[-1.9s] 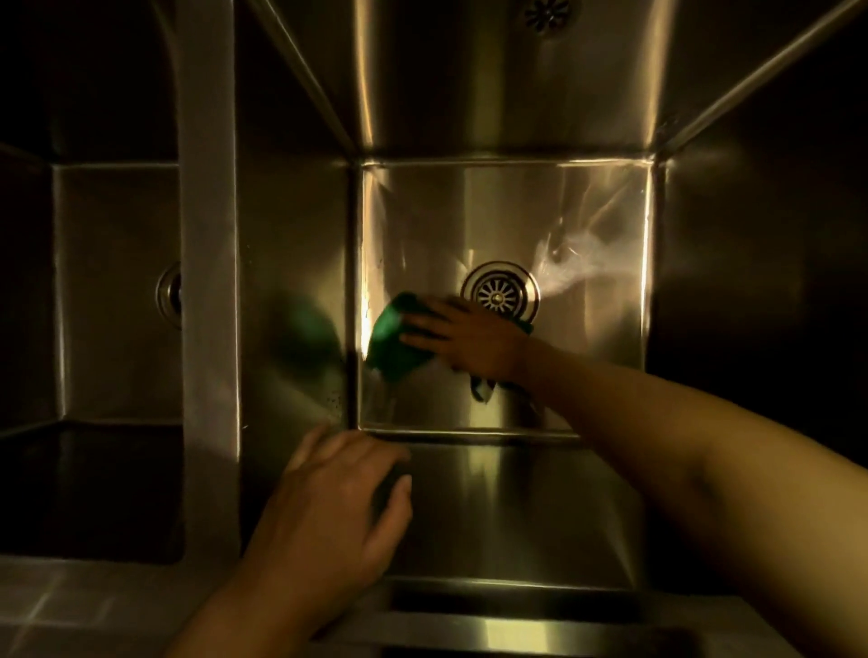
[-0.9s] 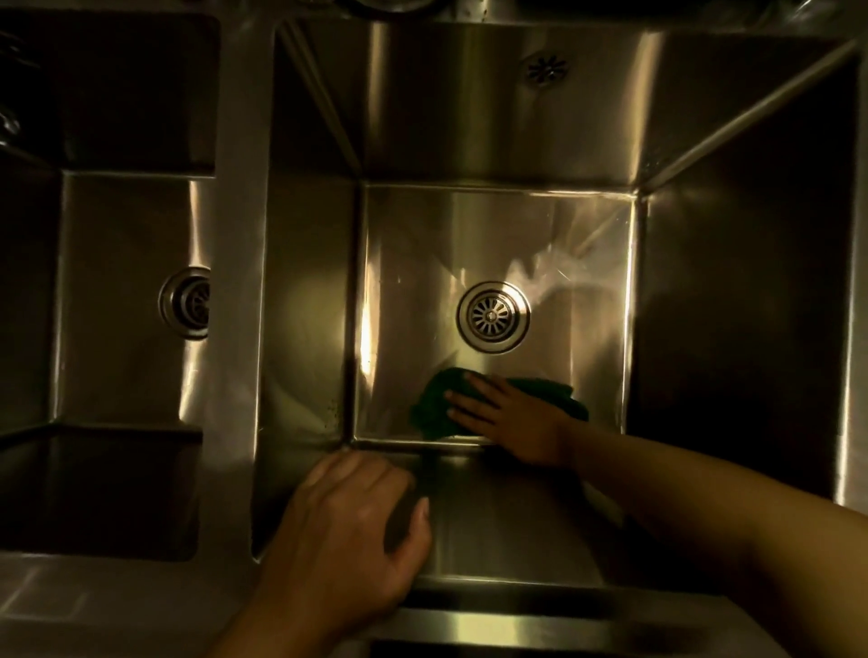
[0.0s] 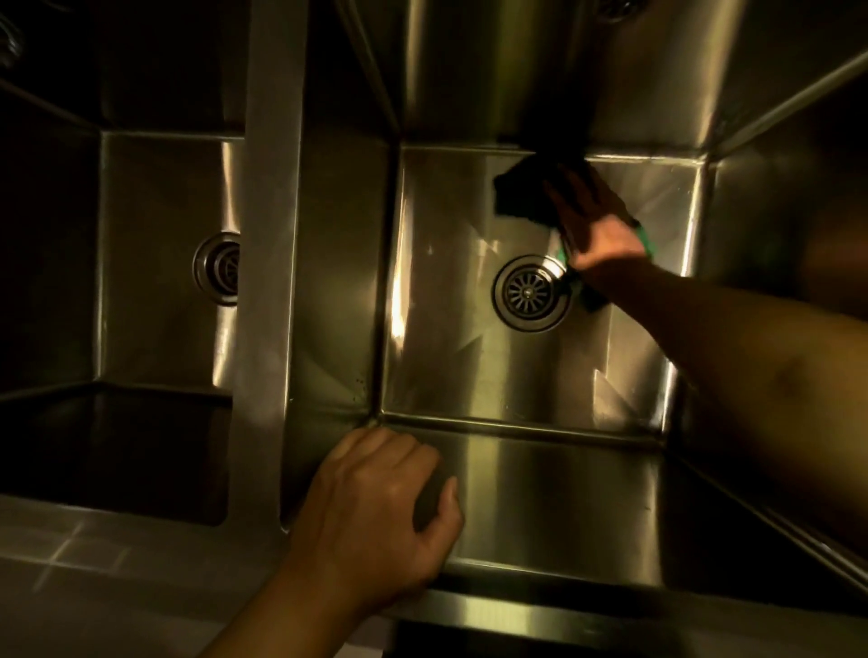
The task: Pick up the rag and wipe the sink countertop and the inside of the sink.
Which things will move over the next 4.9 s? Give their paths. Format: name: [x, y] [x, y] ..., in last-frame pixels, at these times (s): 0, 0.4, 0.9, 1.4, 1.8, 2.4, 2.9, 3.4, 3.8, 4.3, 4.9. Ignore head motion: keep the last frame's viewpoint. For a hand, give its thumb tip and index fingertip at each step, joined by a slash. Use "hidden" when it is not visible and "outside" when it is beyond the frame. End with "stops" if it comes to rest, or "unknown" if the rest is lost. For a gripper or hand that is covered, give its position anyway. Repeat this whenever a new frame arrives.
green rag: [549, 204] [640, 311] [540, 408] [424, 372] [472, 228] [640, 311] [574, 411] [709, 560] outside outside outside
left hand: [450, 481]/[438, 482] [450, 486]/[434, 492] [448, 486]/[436, 501] [452, 483]/[442, 494] [447, 481]/[433, 488] [441, 481]/[428, 492] [440, 481]/[425, 502] [440, 479]/[413, 520] [559, 563]/[534, 519] outside outside
right hand: [568, 231]/[548, 189] [632, 339]/[654, 302] [529, 453]/[539, 420] [465, 401]/[420, 368] [486, 274]/[464, 208] [633, 341]/[658, 325] [583, 425]/[590, 369] [777, 626]/[749, 508] outside outside outside

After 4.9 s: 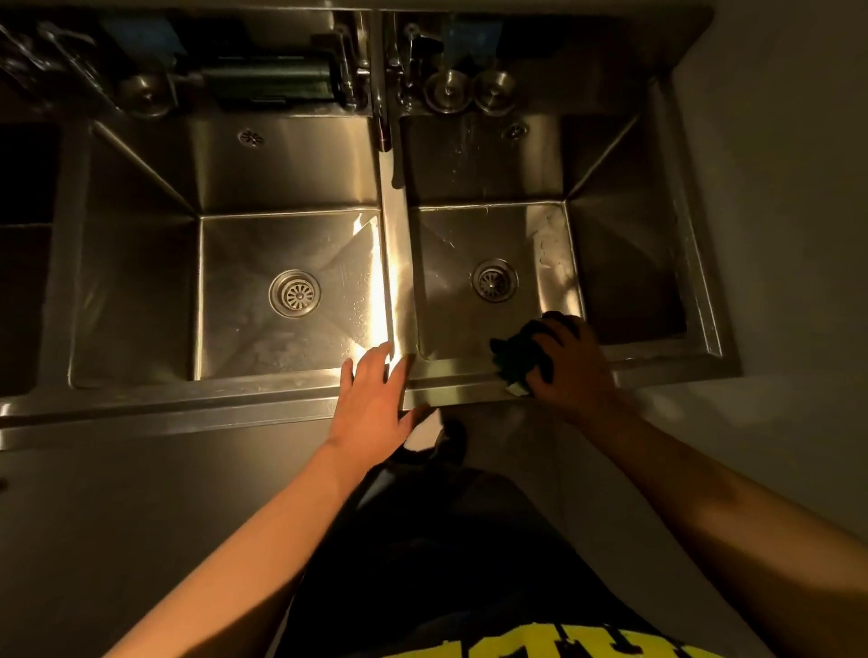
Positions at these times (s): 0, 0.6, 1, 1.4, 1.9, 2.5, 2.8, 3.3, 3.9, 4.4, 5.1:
green rag: [529, 353] [454, 358] [602, 345] [671, 341] [687, 285] [662, 200] [644, 134] [637, 119] [665, 224] [613, 250] [566, 91]
left hand: [423, 404]/[407, 355] [439, 400]/[423, 356] [553, 393]/[525, 347] [626, 386]/[594, 337] [631, 337]/[611, 320] [639, 324]/[632, 288] [636, 324]/[631, 281] [629, 323]/[621, 285] [627, 313]/[618, 283] [558, 259]/[550, 234] [467, 235]/[446, 209]
right hand: [535, 369]/[537, 342] [459, 381]/[456, 351] [612, 361]/[607, 339] [683, 342]/[679, 328] [687, 317]/[698, 287] [658, 220]/[671, 191] [644, 141]/[656, 115] [642, 120]/[652, 98] [662, 264]/[675, 224] [617, 258]/[617, 232] [567, 105]/[577, 78]

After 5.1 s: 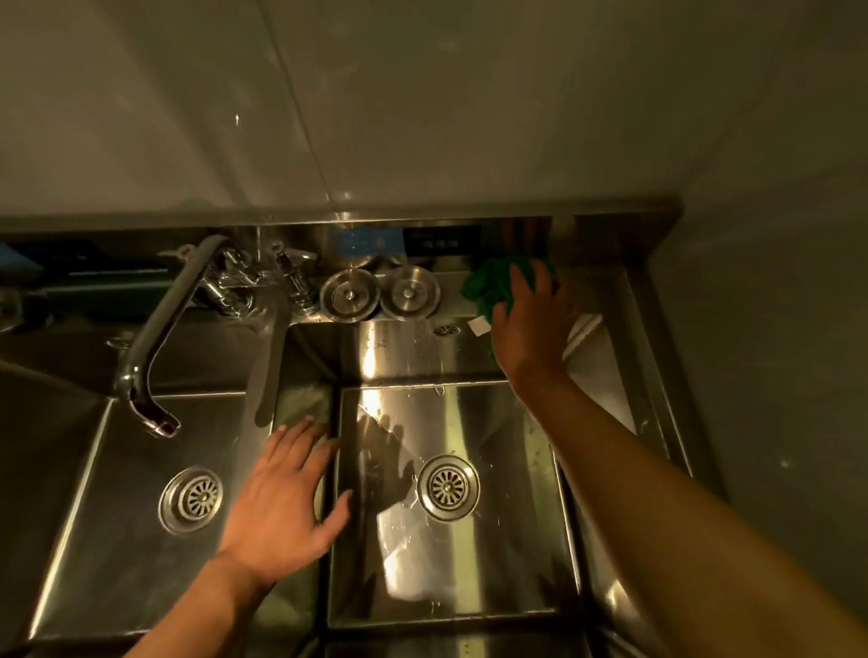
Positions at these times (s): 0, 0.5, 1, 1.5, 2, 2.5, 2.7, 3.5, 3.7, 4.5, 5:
green rag: [502, 289] [502, 293] [485, 395] [286, 460] [320, 428] [293, 542] [283, 573] [315, 447] [322, 511] [290, 457] [300, 471]
left hand: [351, 494]/[336, 443] [351, 495]/[335, 451] [338, 485]/[332, 431] [261, 494]/[267, 436] [276, 491]/[269, 437] [267, 485]/[266, 434] [264, 489]/[270, 433] [264, 489]/[264, 438] [262, 491]/[264, 435] [257, 495]/[264, 434] [255, 495]/[262, 432]
right hand: [503, 305]/[516, 273] [510, 324]/[520, 291] [487, 409]/[499, 377] [303, 453]/[313, 415] [323, 439]/[338, 401] [310, 518]/[323, 508] [283, 579]/[314, 528] [327, 452]/[342, 418] [326, 534]/[345, 500] [295, 465]/[315, 424] [319, 462]/[335, 435]

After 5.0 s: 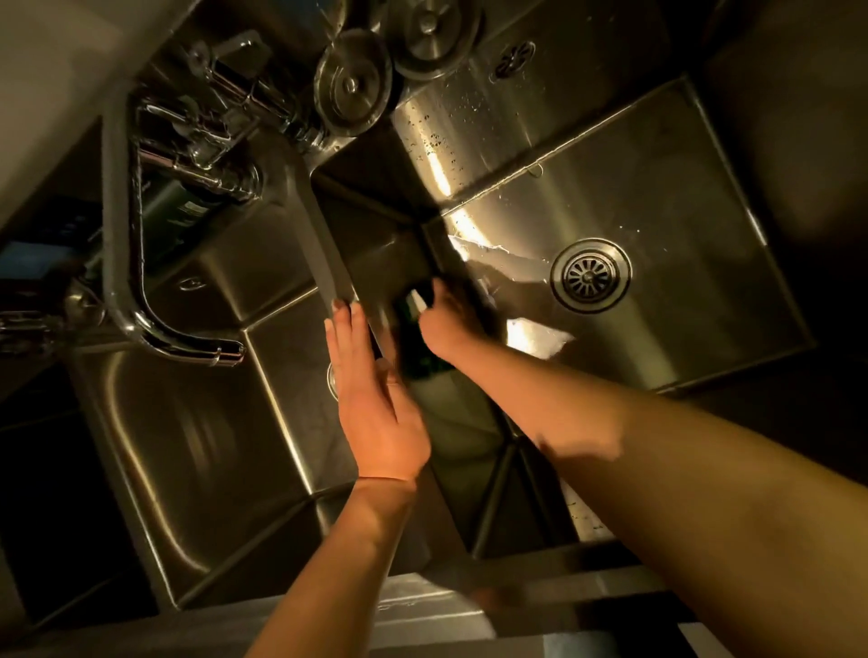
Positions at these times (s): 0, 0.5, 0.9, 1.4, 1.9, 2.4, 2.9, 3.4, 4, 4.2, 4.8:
green rag: [420, 326] [524, 457] [607, 450] [562, 520] [542, 457] [740, 407] [620, 460] [664, 400] [816, 393] [862, 377] [779, 306]
left hand: [381, 370]/[351, 309] [377, 371]/[346, 307] [418, 389]/[394, 321] [523, 536]/[513, 480] [531, 535]/[521, 484] [624, 534]/[611, 515] [621, 492]/[627, 523] [622, 487]/[628, 518] [740, 449]/[713, 465] [809, 442]/[765, 451] outside/[819, 387]
right hand: [434, 310]/[438, 277] [516, 443]/[523, 436] [595, 428]/[599, 436] [580, 534]/[538, 500] [549, 463]/[526, 448] [747, 408]/[719, 392] [641, 466]/[606, 444] [683, 400]/[664, 391] [832, 402]/[821, 378] outside [827, 311]/[812, 287]

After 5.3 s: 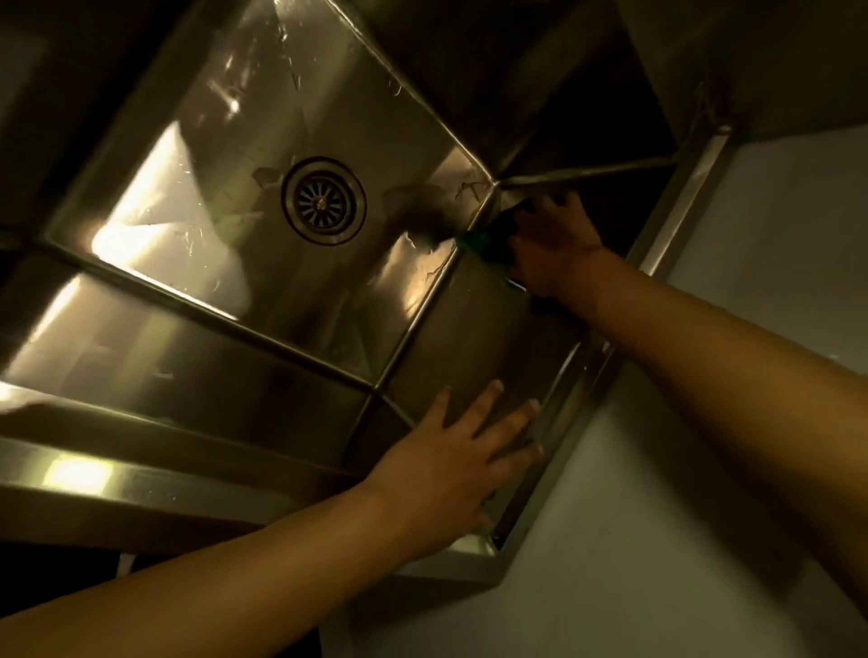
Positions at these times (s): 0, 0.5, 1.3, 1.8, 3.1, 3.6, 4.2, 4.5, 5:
green rag: [502, 244] [427, 368] [540, 208] [536, 228] outside [557, 137] outside outside [276, 46]
left hand: [495, 513]/[547, 436] [481, 508]/[534, 453] [485, 505]/[538, 449] [409, 396]/[464, 329] [195, 96]/[200, 56] [180, 103]/[196, 58] [180, 102]/[182, 57] [186, 96]/[168, 65] [167, 85]/[144, 63]
right hand: [524, 279]/[520, 254] [444, 388]/[438, 370] [537, 233]/[549, 205] [523, 283]/[520, 235] [339, 5]/outside [528, 161]/[512, 144] [424, 7]/outside outside [246, 79]/outside

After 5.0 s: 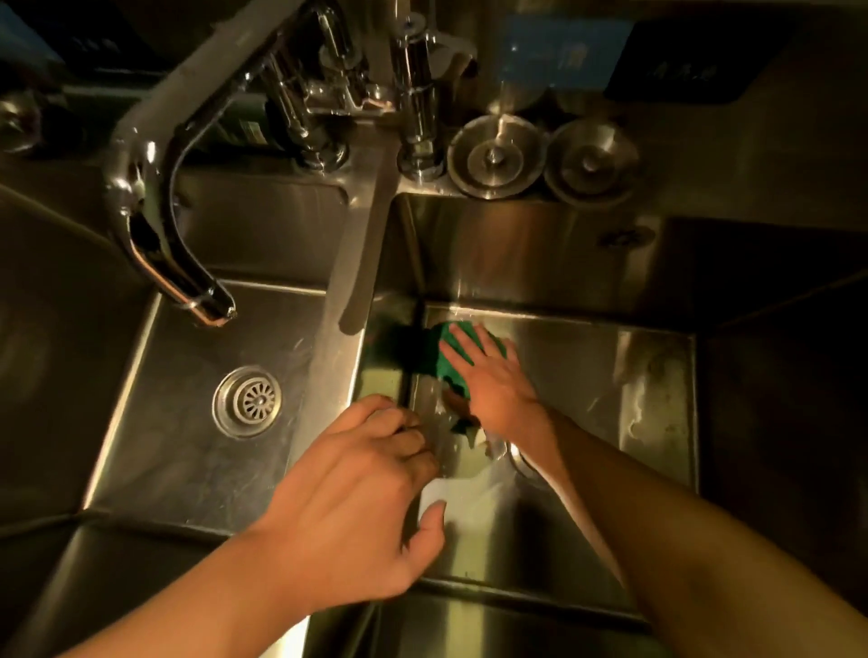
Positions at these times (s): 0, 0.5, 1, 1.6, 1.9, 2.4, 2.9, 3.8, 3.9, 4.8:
green rag: [464, 364] [439, 527] [440, 384] [623, 368] [610, 439] [453, 524] [519, 342] [549, 555] [526, 569] [595, 358]
right hand: [455, 394]/[443, 338] [445, 579]/[421, 547] [475, 402]/[451, 373] [635, 395]/[643, 359] [624, 486]/[630, 431] [473, 548]/[445, 516] [542, 363]/[528, 331] [600, 599]/[553, 549] [561, 598]/[520, 569] [613, 396]/[617, 355]

